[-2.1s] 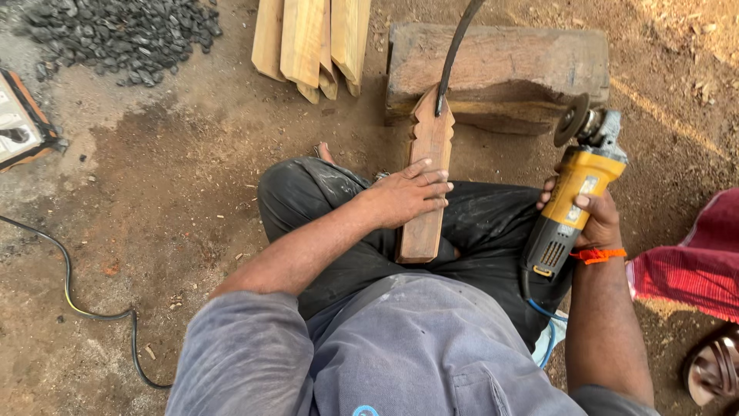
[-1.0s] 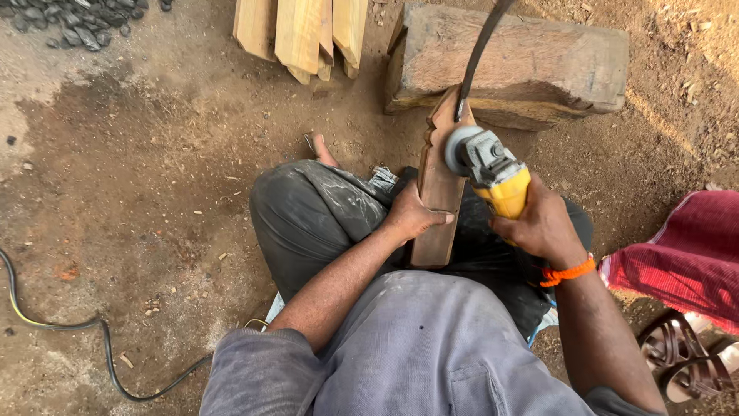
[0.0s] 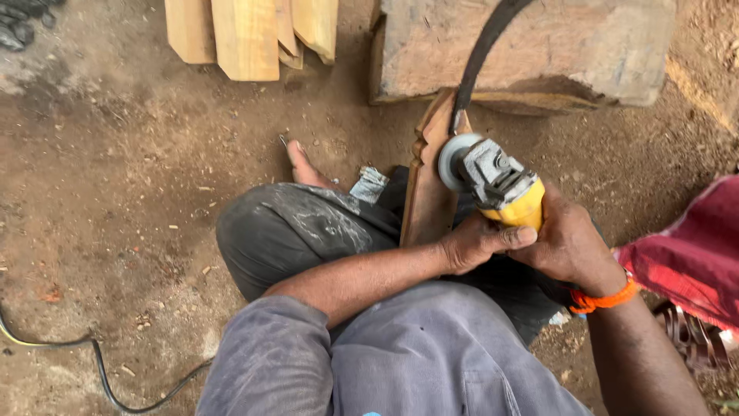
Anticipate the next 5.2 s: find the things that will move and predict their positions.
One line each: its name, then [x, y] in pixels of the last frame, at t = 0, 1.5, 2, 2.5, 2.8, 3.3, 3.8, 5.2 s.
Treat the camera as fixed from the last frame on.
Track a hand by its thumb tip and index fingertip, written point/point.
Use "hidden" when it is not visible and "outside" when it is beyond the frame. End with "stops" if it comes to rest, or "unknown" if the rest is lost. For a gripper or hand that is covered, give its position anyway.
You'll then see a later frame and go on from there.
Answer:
right hand: [505, 241]/[516, 185] [506, 246]/[514, 191] [505, 247]/[515, 192] [507, 246]/[516, 189] [505, 247]/[517, 188] [512, 246]/[520, 189] [515, 241]/[530, 192] [512, 245]/[528, 187]

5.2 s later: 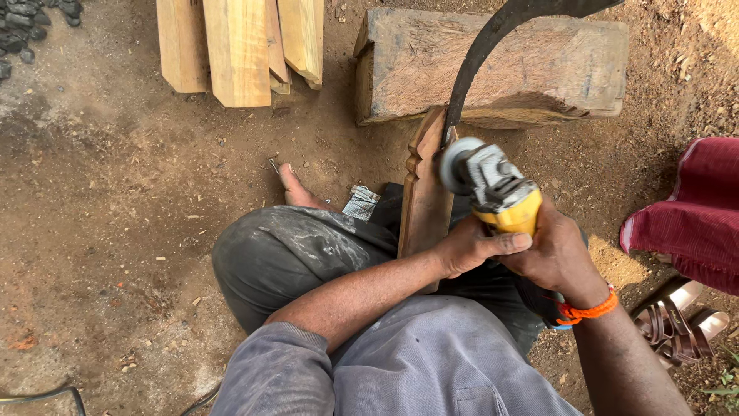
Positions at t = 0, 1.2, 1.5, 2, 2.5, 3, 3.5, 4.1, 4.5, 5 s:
yellow angle grinder: [512, 210] [517, 226] [510, 212] [514, 214] [516, 212] [512, 211] [546, 215] [567, 220] [559, 222] [558, 219]
wooden board with curved blade: [427, 199] [427, 199] [427, 199] [427, 199] [427, 199] [427, 199] [427, 199] [430, 199] [411, 194] [409, 184]
left hand: [522, 242]/[531, 218] [525, 251]/[527, 227] [514, 235]/[522, 208] [521, 235]/[531, 222] [523, 231]/[535, 220] [521, 233]/[532, 221] [511, 283]/[502, 234] [414, 229]/[384, 191] [415, 210]/[398, 187] [411, 210]/[384, 172]
right hand: [499, 251]/[512, 194] [504, 256]/[521, 206] [492, 250]/[514, 195] [507, 254]/[519, 196] [501, 252]/[518, 196] [502, 254]/[517, 204] [535, 225]/[533, 196] [579, 225]/[553, 187] [571, 228]/[548, 186] [570, 225]/[547, 185]

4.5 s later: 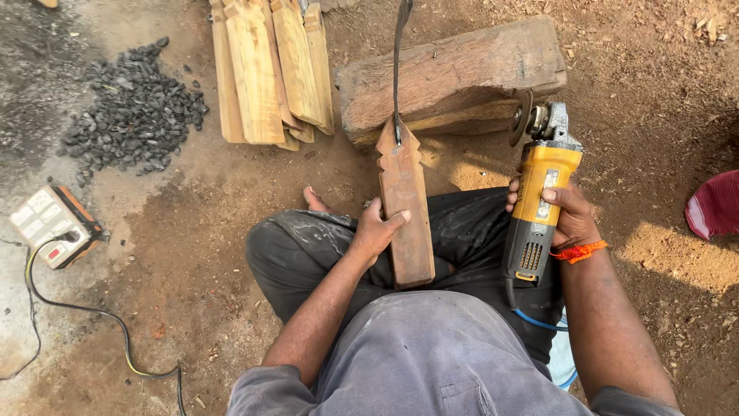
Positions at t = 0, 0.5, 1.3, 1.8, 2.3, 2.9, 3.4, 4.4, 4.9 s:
yellow angle grinder: [540, 194] [539, 192] [535, 186] [539, 185] [557, 182] [551, 190] stops
wooden board with curved blade: [406, 205] [403, 197] [397, 191] [406, 197] [406, 197] [406, 197] [401, 202] [414, 200] [412, 206]
left hand: [408, 215]/[399, 203] [403, 215]/[385, 192] [389, 197]/[357, 172] [437, 121]/[441, 87] [440, 71]/[432, 27] [386, 183]/[371, 171] [406, 200]/[401, 182] [396, 222]/[414, 196] [397, 218]/[414, 215]
right hand: [545, 194]/[522, 166] [543, 191]/[521, 165] [538, 187]/[516, 161] [545, 182]/[518, 155] [571, 188]/[537, 156] [564, 190]/[534, 160] [562, 197]/[535, 164] [563, 200]/[535, 164] [562, 191]/[535, 160]

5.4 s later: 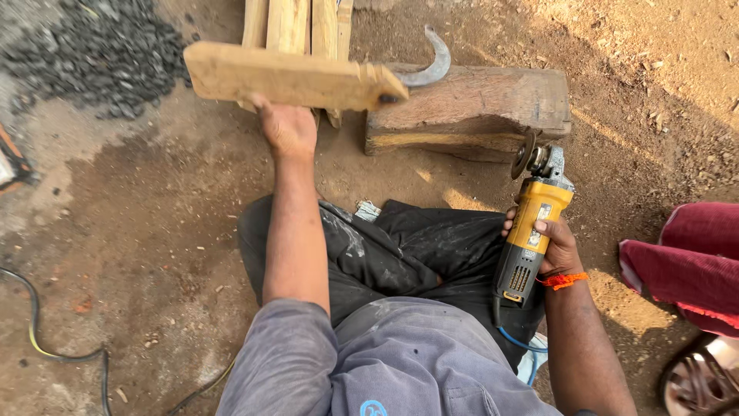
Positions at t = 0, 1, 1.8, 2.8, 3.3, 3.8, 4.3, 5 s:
yellow angle grinder: [533, 221] [460, 132] [461, 129] [470, 124] [478, 122] [472, 119] [481, 115] [495, 112]
wooden board with curved blade: [294, 79] [279, 86] [262, 82] [236, 64] [231, 62] [231, 63] [236, 63] [235, 57]
left hand: [263, 104]/[257, 61] [297, 107]/[283, 78] [290, 107]/[270, 63] [275, 97]/[241, 34] [272, 89]/[223, 14] [275, 90]/[228, 15] [285, 95]/[246, 28] [286, 88]/[246, 28]
right hand: [538, 221]/[520, 194] [450, 148]/[451, 120] [450, 144]/[449, 118] [459, 142]/[460, 112] [465, 140]/[466, 108] [462, 139]/[465, 106] [467, 135]/[471, 102] [482, 131]/[487, 98]

